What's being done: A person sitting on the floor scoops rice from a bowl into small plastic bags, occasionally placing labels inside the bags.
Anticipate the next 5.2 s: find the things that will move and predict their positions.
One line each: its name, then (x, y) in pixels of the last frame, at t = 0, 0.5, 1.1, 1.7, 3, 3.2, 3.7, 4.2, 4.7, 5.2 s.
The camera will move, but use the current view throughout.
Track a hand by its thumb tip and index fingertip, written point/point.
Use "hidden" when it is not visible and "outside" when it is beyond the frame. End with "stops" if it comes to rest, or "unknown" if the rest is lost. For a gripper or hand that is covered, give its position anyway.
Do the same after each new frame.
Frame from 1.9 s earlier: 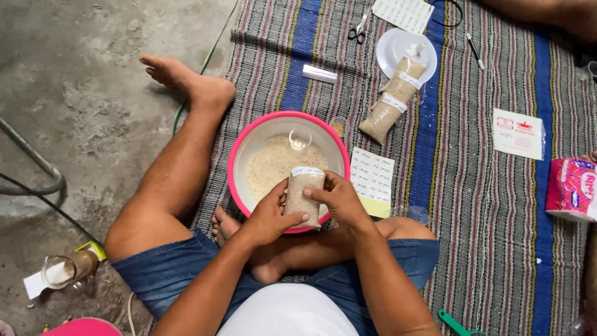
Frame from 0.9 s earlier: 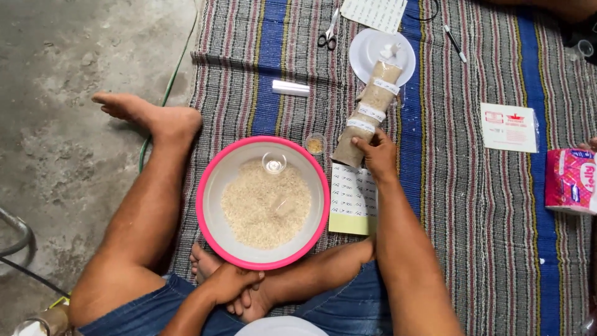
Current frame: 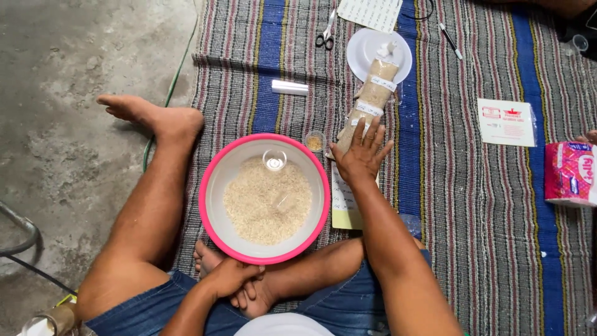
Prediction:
pink-rimmed bowl of rice: (265, 200) (265, 200) (265, 200) (265, 200) (255, 206) (250, 202) (280, 212) (275, 186) (248, 169) (240, 187)
yellow sheet of handwritten labels: (344, 199) (344, 199) (352, 205) (372, 196) (377, 194) stops
left hand: (259, 270)/(257, 282) (258, 269)/(256, 282) (257, 268)/(255, 284) (255, 263)/(254, 265) (229, 270)/(226, 257) (221, 272)/(219, 256) (219, 307)/(223, 279) (229, 259)/(240, 250) (220, 209)/(212, 213) (211, 204)/(191, 192)
right hand: (331, 144)/(366, 119) (370, 159)/(398, 146) (360, 190)/(386, 162) (404, 174)/(415, 161) (336, 222)/(335, 198) (366, 226)/(364, 204) (462, 255)/(426, 210) (347, 205)/(348, 185) (302, 176)/(301, 172) (324, 149)/(327, 147)

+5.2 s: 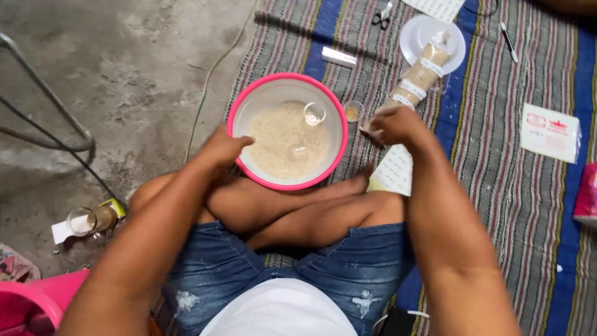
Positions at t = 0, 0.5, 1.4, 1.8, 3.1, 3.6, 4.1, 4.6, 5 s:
pink-rimmed bowl of rice: (287, 132) (295, 142) (298, 137) (296, 138) (292, 138) (292, 138) (292, 138) (299, 139) (300, 130)
small clear plastic cup: (313, 114) (313, 114) (313, 114) (319, 131) (327, 138) (311, 147) (376, 139) (370, 147) hidden
small clear plastic scoop cup: (299, 152) (299, 152) (299, 152) (299, 152) hidden (308, 153) (380, 151) (376, 158) hidden
left hand: (259, 138)/(241, 125) (243, 114)/(241, 114) (248, 115)/(249, 119) (244, 117)/(247, 118) (287, 143)/(277, 139) (296, 140)/(292, 129) (266, 103)/(261, 85) (249, 107)/(238, 98) (241, 120)/(240, 112)
right hand: (375, 117)/(377, 118) (364, 120)/(364, 116) (327, 133)/(325, 131) (320, 144)/(315, 140) (333, 133)/(325, 125) (320, 156)/(306, 134) (380, 137)/(382, 136) (369, 131)/(377, 131) (348, 134)/(355, 122)

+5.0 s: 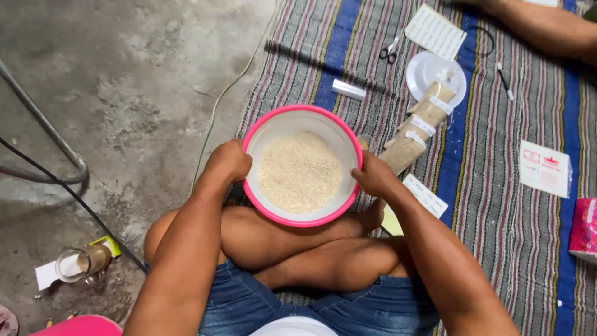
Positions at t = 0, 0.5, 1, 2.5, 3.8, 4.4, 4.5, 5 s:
pink-rimmed bowl of rice: (302, 166) (317, 123) (321, 129) (299, 159) (295, 161) stops
small clear plastic bag: hidden hidden hidden hidden hidden (427, 199) (396, 190) (309, 159)
left hand: (244, 159)/(241, 150) (247, 121)/(241, 101) (248, 129)/(243, 111) (244, 150)/(236, 145) (228, 155)/(221, 141) (251, 166)/(239, 145) (266, 167)/(255, 137) (278, 166)/(274, 142)
right hand: (352, 172)/(357, 160) (381, 142)/(395, 115) (385, 149)/(398, 122) (348, 166)/(356, 149) (438, 250)/(445, 255) (433, 182)/(432, 181) (413, 174)/(408, 171) (349, 141)/(342, 133)

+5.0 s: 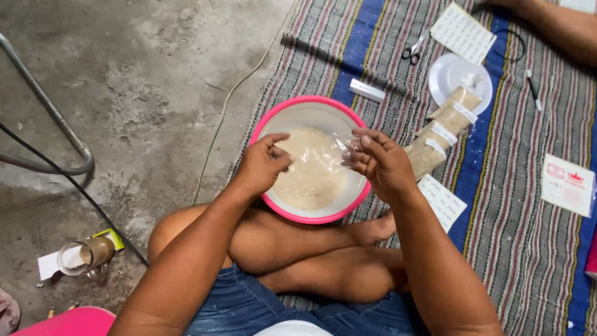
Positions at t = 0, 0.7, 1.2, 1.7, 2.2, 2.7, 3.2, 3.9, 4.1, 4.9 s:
small clear plastic bag: (322, 155) (312, 170) (308, 175) (307, 174) (304, 174) (304, 175) (312, 177) (299, 172) (298, 171) (303, 176)
left hand: (289, 161)/(286, 136) (314, 171)/(307, 156) (301, 165)/(304, 165) (300, 176)/(297, 165) (297, 170)/(299, 166) (293, 173)/(292, 156) (301, 176)/(303, 158) (299, 174)/(294, 160) (291, 170)/(291, 159) (293, 180)/(302, 173)
right hand: (366, 139)/(358, 130) (322, 168)/(326, 143) (310, 167)/(313, 157) (317, 159)/(315, 159) (306, 174)/(308, 165) (307, 175)/(310, 176) (315, 157)/(321, 162) (307, 171)/(314, 176) (307, 165)/(314, 170) (307, 189)/(313, 193)

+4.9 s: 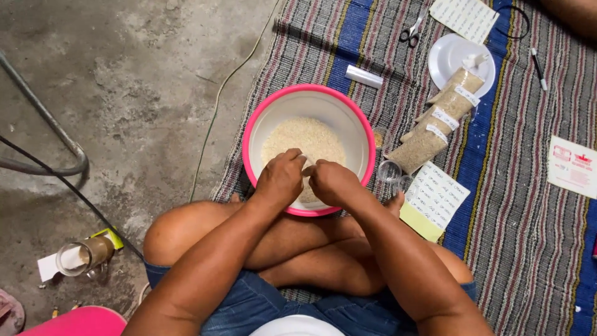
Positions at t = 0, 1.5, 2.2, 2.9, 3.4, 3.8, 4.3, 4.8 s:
small clear plastic cup: (389, 172) (357, 158) (332, 142) stops
small clear plastic scoop cup: (400, 183) hidden (315, 153) (304, 149) (305, 182) (310, 182) (311, 148) (300, 150)
small clear plastic bag: (307, 165) (291, 133) stops
left hand: (297, 169)/(306, 161) (281, 143)/(283, 124) (281, 145)/(282, 126) (283, 144)/(283, 127) (282, 143)/(282, 125) stops
right hand: (311, 178)/(317, 182) (362, 154)/(360, 148) (318, 158)/(321, 149) (311, 162)/(311, 144) (303, 198)/(306, 178) (310, 185)/(307, 185) (324, 162)/(319, 138) (305, 174)/(298, 146)

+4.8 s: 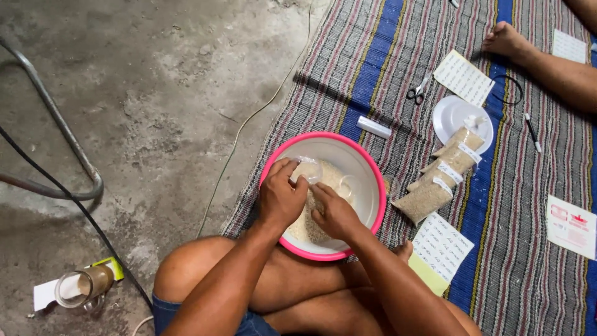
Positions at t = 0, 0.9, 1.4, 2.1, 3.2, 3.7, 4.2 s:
small clear plastic scoop cup: (314, 189) (315, 231) (330, 217) hidden (321, 233) (333, 205) (336, 203)
right hand: (316, 212)/(310, 185) (311, 240)/(315, 238) (325, 223)/(327, 223) (345, 206)/(346, 195) (323, 240)/(320, 227) (329, 212)/(327, 207) (342, 212)/(337, 194)

